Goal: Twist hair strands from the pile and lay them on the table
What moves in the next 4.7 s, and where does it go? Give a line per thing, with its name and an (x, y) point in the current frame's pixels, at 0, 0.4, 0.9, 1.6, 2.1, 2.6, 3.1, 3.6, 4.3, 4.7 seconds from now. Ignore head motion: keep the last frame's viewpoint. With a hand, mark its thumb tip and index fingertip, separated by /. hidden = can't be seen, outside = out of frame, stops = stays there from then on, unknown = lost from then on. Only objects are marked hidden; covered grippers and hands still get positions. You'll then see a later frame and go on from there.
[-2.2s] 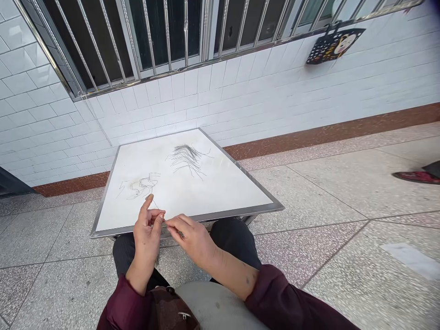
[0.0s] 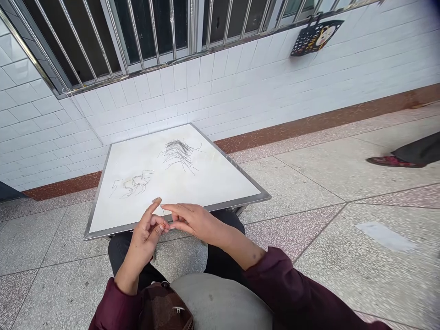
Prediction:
thin dark hair strand: (167, 221) (167, 221) (165, 222) (167, 222) (166, 219) (157, 221) (156, 222) (162, 215) stops
left hand: (163, 223)/(160, 199) (167, 227)/(159, 201) (163, 228)/(154, 200) (164, 226)/(155, 204) (163, 224)/(153, 203) (150, 222)/(136, 204) (151, 223)/(135, 205) (159, 221)/(142, 203) (162, 218)/(154, 201) (165, 219)/(155, 203)
right hand: (170, 225)/(162, 210) (170, 214)/(167, 215) (171, 217)/(162, 218) (169, 219)/(169, 223) (170, 217)/(167, 221) (169, 227)/(168, 225) (168, 222)/(164, 225) (172, 213)/(171, 221) (176, 217)/(169, 218) (173, 213)/(172, 220)

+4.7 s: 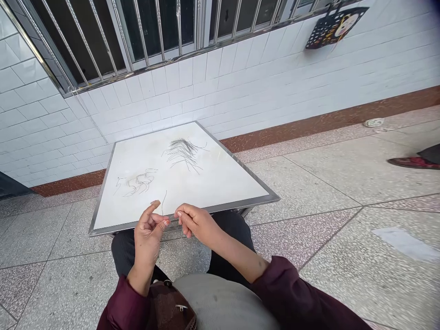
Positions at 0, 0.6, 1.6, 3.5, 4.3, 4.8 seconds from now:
left hand: (168, 219)/(158, 202) (160, 213)/(148, 200) (165, 218)/(156, 205) unknown
right hand: (177, 213)/(176, 220) (177, 208)/(176, 222) (172, 210)/(171, 202) (162, 209)/(163, 216) (162, 201)/(161, 206) (163, 202)/(163, 207)

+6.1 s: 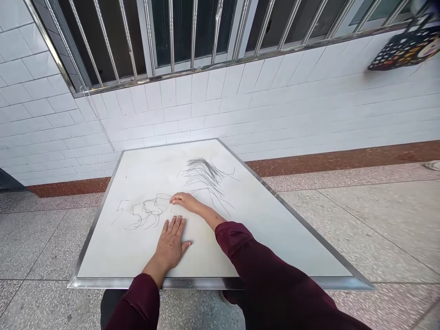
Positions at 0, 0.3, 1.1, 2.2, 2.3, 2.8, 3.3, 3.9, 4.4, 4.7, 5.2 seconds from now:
left hand: (191, 241)/(187, 220) (193, 242)/(187, 219) (193, 236)/(186, 215) (134, 254)/(134, 248) (135, 255)/(135, 248) (167, 202)/(166, 193) (168, 198)/(167, 194) (164, 200)/(162, 194) (167, 200)/(165, 193) stops
right hand: (173, 201)/(170, 203) (172, 201)/(171, 201) (170, 199)/(167, 201) (183, 195)/(181, 196) (179, 202)/(177, 202) (177, 200)/(173, 200) (175, 202)/(169, 202) (182, 196)/(175, 200) (178, 199)/(171, 202) (175, 199)/(175, 200) (176, 203)/(174, 205)

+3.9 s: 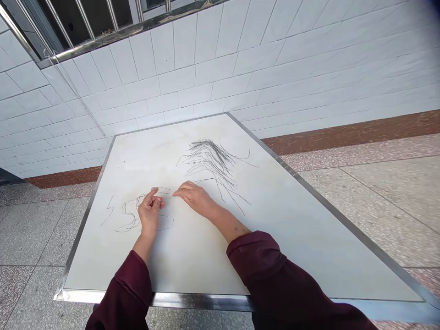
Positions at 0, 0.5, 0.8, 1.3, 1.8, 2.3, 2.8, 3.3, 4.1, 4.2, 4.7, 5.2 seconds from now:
left hand: (159, 197)/(157, 189) (162, 197)/(160, 188) (160, 195)/(157, 188) (162, 194)/(157, 186) (163, 196)/(162, 188) (168, 198)/(165, 186) (170, 198)/(166, 187) (170, 199)/(163, 184) (171, 199)/(165, 186) (170, 199)/(164, 186) (167, 198)/(166, 189) (167, 197)/(158, 186)
right hand: (182, 191)/(173, 196) (176, 196)/(168, 199) (173, 196)/(172, 197) (173, 200)/(171, 203) (172, 198)/(171, 196) (175, 196)/(173, 200) (178, 194)/(177, 199) (176, 198)/(175, 203) (176, 200)/(176, 204) (176, 200)/(175, 203) (172, 202)/(169, 203) (174, 200)/(173, 204)

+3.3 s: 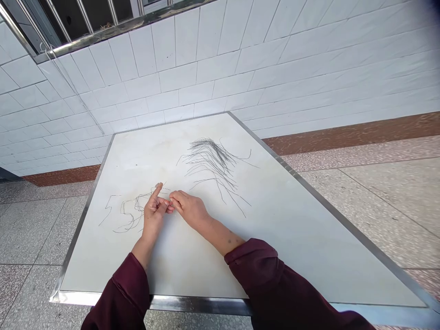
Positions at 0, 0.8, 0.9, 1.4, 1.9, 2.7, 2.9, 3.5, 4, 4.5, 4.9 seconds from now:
left hand: (168, 200)/(161, 184) (168, 200)/(163, 187) (168, 200)/(162, 187) (165, 199)/(164, 190) (165, 199)/(156, 186) (146, 196)/(144, 188) (141, 195)/(138, 188) (156, 199)/(154, 188) (161, 204)/(160, 187) (149, 197)/(145, 186) (145, 196)/(139, 186)
right hand: (174, 199)/(173, 204) (174, 201)/(174, 206) (174, 201)/(173, 205) (170, 203)/(167, 204) (172, 201)/(171, 205) (178, 203)/(181, 207) (178, 196)/(184, 205) (203, 182)/(200, 185) (210, 181)/(205, 182) (214, 178)/(209, 182) (215, 182)/(214, 186)

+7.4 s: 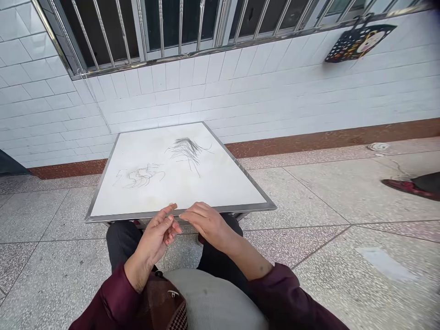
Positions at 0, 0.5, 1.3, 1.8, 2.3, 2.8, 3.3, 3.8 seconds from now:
thin dark hair strand: (177, 217) (175, 228) (182, 233) (173, 239) (174, 234) (173, 231) stops
left hand: (175, 215)/(175, 205) (178, 229)/(174, 206) (170, 243)/(170, 218) (170, 242)/(172, 218) (175, 234)/(173, 210) (178, 232)/(174, 211) (176, 228)/(173, 208) (176, 227)/(173, 209)
right hand: (188, 218)/(180, 220) (185, 229)/(183, 238) (204, 220)/(198, 226) (183, 232)/(176, 235) (178, 230)/(182, 236) (179, 225)/(183, 233) stops

